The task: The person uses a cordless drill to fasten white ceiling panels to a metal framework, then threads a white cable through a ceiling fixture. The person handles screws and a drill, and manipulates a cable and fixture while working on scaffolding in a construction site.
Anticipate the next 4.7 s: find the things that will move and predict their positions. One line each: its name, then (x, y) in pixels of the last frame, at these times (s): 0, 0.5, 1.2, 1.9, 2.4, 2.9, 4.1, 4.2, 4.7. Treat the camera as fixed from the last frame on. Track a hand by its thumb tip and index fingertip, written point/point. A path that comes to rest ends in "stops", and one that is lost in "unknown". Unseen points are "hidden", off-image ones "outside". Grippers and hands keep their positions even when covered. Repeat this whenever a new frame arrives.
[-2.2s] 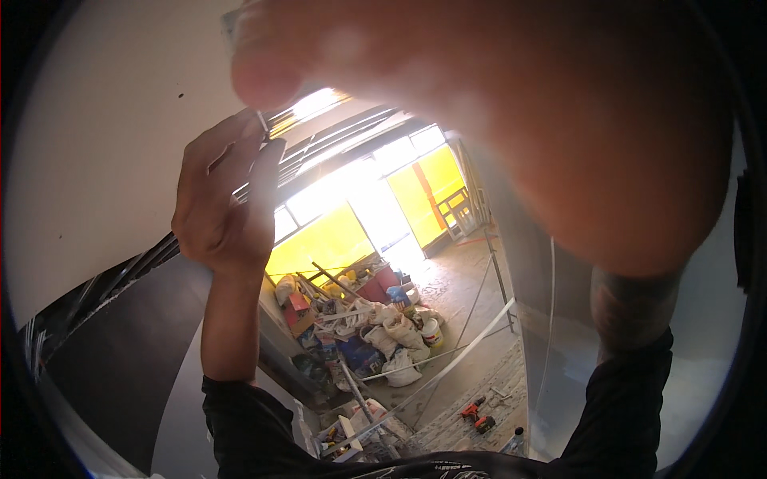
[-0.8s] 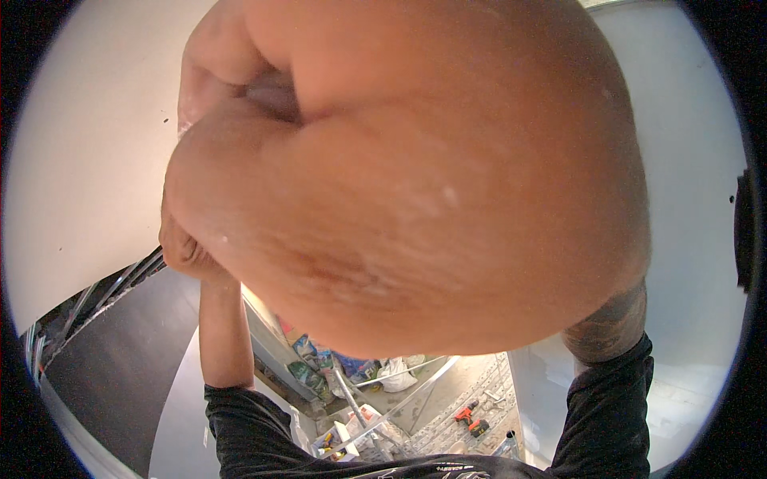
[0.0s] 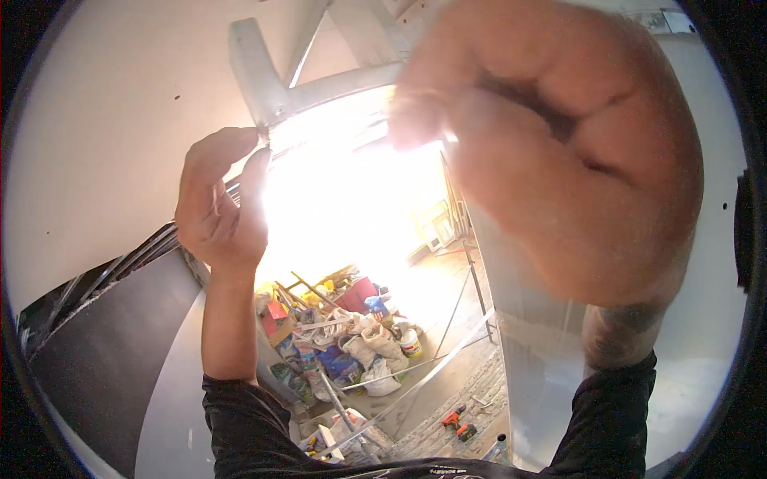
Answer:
thin white string: (330, 129) (383, 110) (333, 259) (297, 165) (299, 171) (374, 287) (318, 123) (317, 121) (321, 214)
left hand: (258, 155)/(244, 142) (279, 140)/(265, 127) (275, 116)/(274, 115) (267, 129)/(275, 117) (271, 137)/(274, 127) (260, 132)/(269, 130) (300, 134)/(289, 124) (296, 134)/(289, 122) (269, 137)/(276, 126)
right hand: (449, 137)/(430, 125) (276, 204)/(338, 177) (329, 229)/(339, 223) (347, 221)/(358, 216) (326, 235)/(353, 234) (348, 206)/(394, 231) (326, 143)/(360, 154) (323, 141)/(357, 158) (304, 145)/(299, 178)

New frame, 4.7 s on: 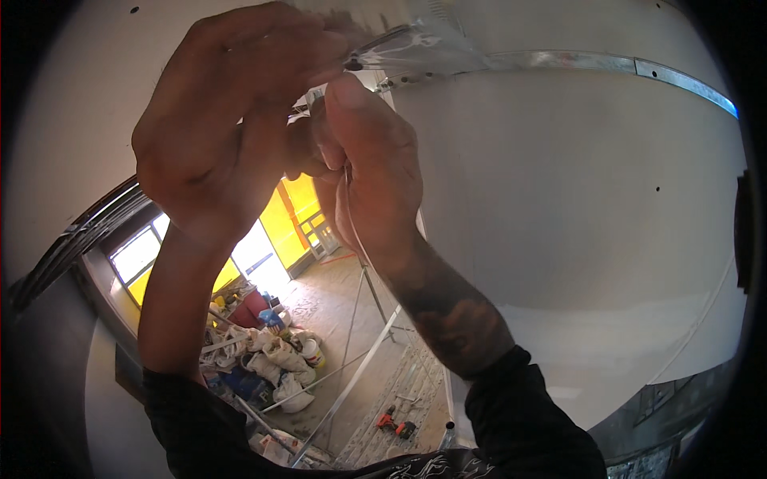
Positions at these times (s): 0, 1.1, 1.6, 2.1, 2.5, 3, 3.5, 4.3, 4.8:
thin white string: (349, 186) (453, 80) (683, 255) (702, 241) (684, 201) (627, 173) (609, 179) (626, 399) (617, 431)
left hand: (283, 69)/(318, 50) (329, 70)/(362, 66) (334, 70)/(357, 62) (345, 80)/(357, 63) (316, 86)/(320, 66) (229, 115)/(258, 72) (208, 137)/(231, 97) (396, 357)/(398, 357) (479, 392)/(481, 383)
right hand: (348, 85)/(308, 136) (463, 107)/(486, 103) unknown

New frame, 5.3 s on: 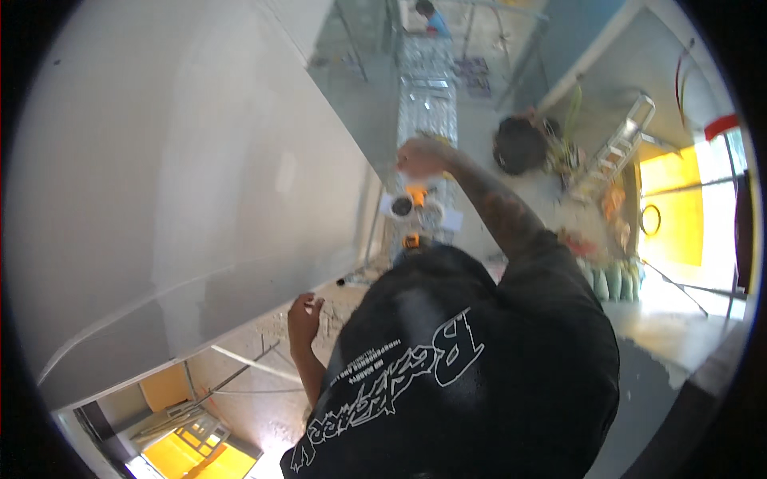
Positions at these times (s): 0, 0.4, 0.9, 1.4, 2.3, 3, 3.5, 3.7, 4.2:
thin white string: (204, 275) (371, 174) (255, 273) (185, 343) (343, 199) (360, 162) (330, 181) (310, 177) (283, 246)
left hand: (321, 301)/(312, 295) (326, 294)/(320, 288) (343, 288)/(335, 282) (350, 302)/(343, 297) (357, 304)/(351, 302) (365, 310)/(360, 314) (376, 321)/(374, 325) (390, 321)/(393, 326) (408, 323)/(412, 325)
right hand: (398, 171)/(406, 171) (424, 162)/(420, 167) (412, 251)/(418, 237) (411, 248)/(412, 246) (400, 235)/(403, 230) (444, 180)/(444, 181) (425, 193)/(426, 193) (425, 185)/(426, 185) (394, 182)/(398, 183)

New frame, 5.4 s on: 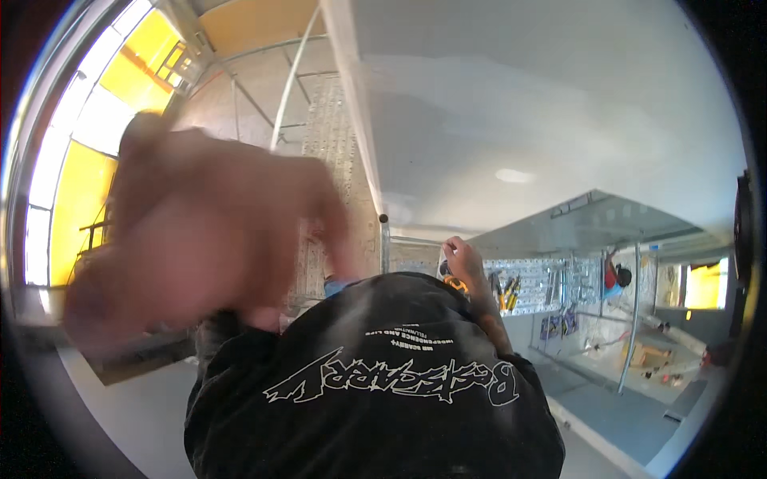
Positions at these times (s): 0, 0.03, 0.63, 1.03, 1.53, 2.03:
thin white string: hidden hidden (392, 125) (512, 30) (531, 3) (503, 152)
left hand: (66, 301)/(198, 86) (33, 278)/(130, 136) unknown
right hand: (445, 246)/(448, 245) (445, 248)/(448, 247) (464, 260)/(466, 260) (479, 262)/(481, 262) (475, 268)/(476, 267) (468, 277)/(472, 280)

